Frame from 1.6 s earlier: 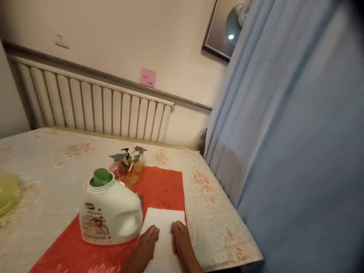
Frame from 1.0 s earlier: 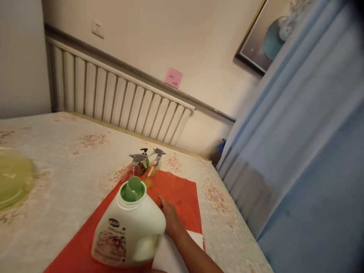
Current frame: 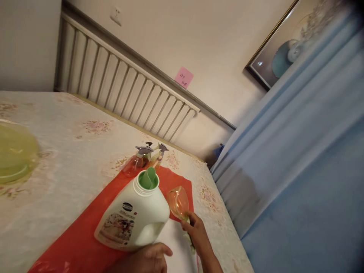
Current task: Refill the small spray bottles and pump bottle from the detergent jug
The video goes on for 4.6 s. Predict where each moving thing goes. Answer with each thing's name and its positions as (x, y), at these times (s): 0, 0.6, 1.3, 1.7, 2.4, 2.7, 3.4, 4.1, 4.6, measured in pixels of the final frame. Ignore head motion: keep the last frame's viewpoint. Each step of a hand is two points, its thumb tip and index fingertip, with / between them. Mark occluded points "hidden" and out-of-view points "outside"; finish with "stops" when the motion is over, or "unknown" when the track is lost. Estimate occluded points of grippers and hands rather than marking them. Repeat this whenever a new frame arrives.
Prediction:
clear yellow spray bottle: (179, 202) (178, 267) (177, 268) (173, 263) (172, 264) (173, 259) (176, 261) (175, 263) (174, 270)
grey trigger spray head with dip tube: (191, 234) outside outside outside (206, 261) (206, 248) (202, 237) (201, 233) (203, 236)
right hand: (182, 221)/(180, 215) outside/(198, 267) outside outside (202, 263)/(201, 251) (207, 252)/(213, 231) (209, 238)/(201, 245) (210, 244)/(205, 232) (210, 236)/(208, 230)

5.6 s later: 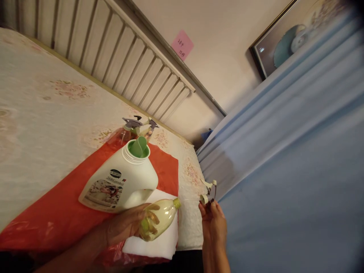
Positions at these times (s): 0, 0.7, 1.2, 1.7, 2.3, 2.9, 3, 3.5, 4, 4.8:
clear yellow spray bottle: (159, 218) (159, 220) (159, 220) (159, 220) (158, 221) (152, 227) (152, 228) (151, 229) (151, 226) (151, 225)
grey trigger spray head with dip tube: (210, 193) (213, 192) (176, 186) (169, 188) stops
left hand: (147, 212)/(158, 208) (148, 213)/(159, 209) (147, 215)/(159, 209) (147, 217)/(162, 208) (149, 227)/(163, 207) (149, 238)/(158, 212) (149, 237)/(158, 213) (150, 232)/(159, 214) (152, 227)/(157, 214) (152, 226)/(159, 211)
right hand: (211, 200)/(211, 200) (211, 200)/(212, 201) (174, 189)/(174, 192) (172, 195)/(169, 197) (165, 226)/(166, 204) (154, 227)/(157, 212) (154, 227)/(157, 212) (156, 227)/(157, 209) (153, 223)/(156, 210) (155, 224)/(157, 205)

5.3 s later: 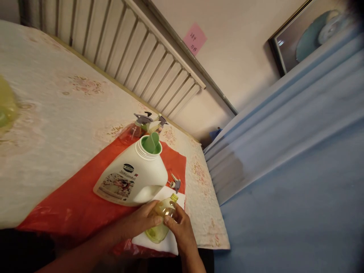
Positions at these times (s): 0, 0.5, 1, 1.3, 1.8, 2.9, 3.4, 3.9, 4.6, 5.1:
white detergent jug: (134, 174) (134, 174) (134, 174) (134, 174) (130, 172) (183, 144) (200, 202) (194, 217) (184, 223) (184, 220)
clear yellow spray bottle: (161, 220) (164, 215) (160, 226) (157, 233) (155, 231) (148, 215) hidden hidden (140, 190) (139, 191)
left hand: (162, 218)/(165, 208) (161, 234)/(167, 200) unknown
right hand: (165, 216)/(167, 201) (163, 220)/(170, 199) (178, 200)/(179, 190) (158, 195)/(159, 178) (147, 183)/(148, 172) (201, 151)/(207, 154) (217, 196)/(220, 198) (210, 220)/(206, 212) (199, 227)/(202, 220) (194, 222)/(199, 215)

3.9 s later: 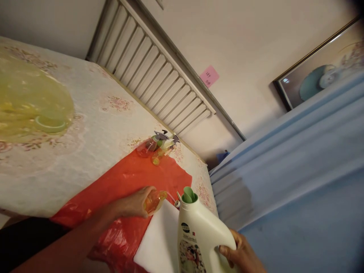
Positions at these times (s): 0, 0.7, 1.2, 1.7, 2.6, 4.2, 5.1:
white detergent jug: (202, 239) (193, 243) (193, 241) (193, 238) stops
right hand: (218, 246)/(214, 238) (207, 251)/(210, 247) (203, 244)/(206, 240) (202, 240)/(207, 236) (202, 236)/(208, 232) stops

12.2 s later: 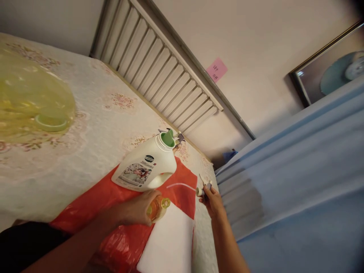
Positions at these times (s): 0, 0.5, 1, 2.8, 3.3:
grey trigger spray head with dip tube: (205, 190) (213, 191) (208, 192) (173, 196) (175, 195)
right hand: (203, 185)/(203, 188) (212, 187)/(211, 190) (205, 189)/(207, 194) (172, 205)/(170, 202) (170, 204)/(174, 204)

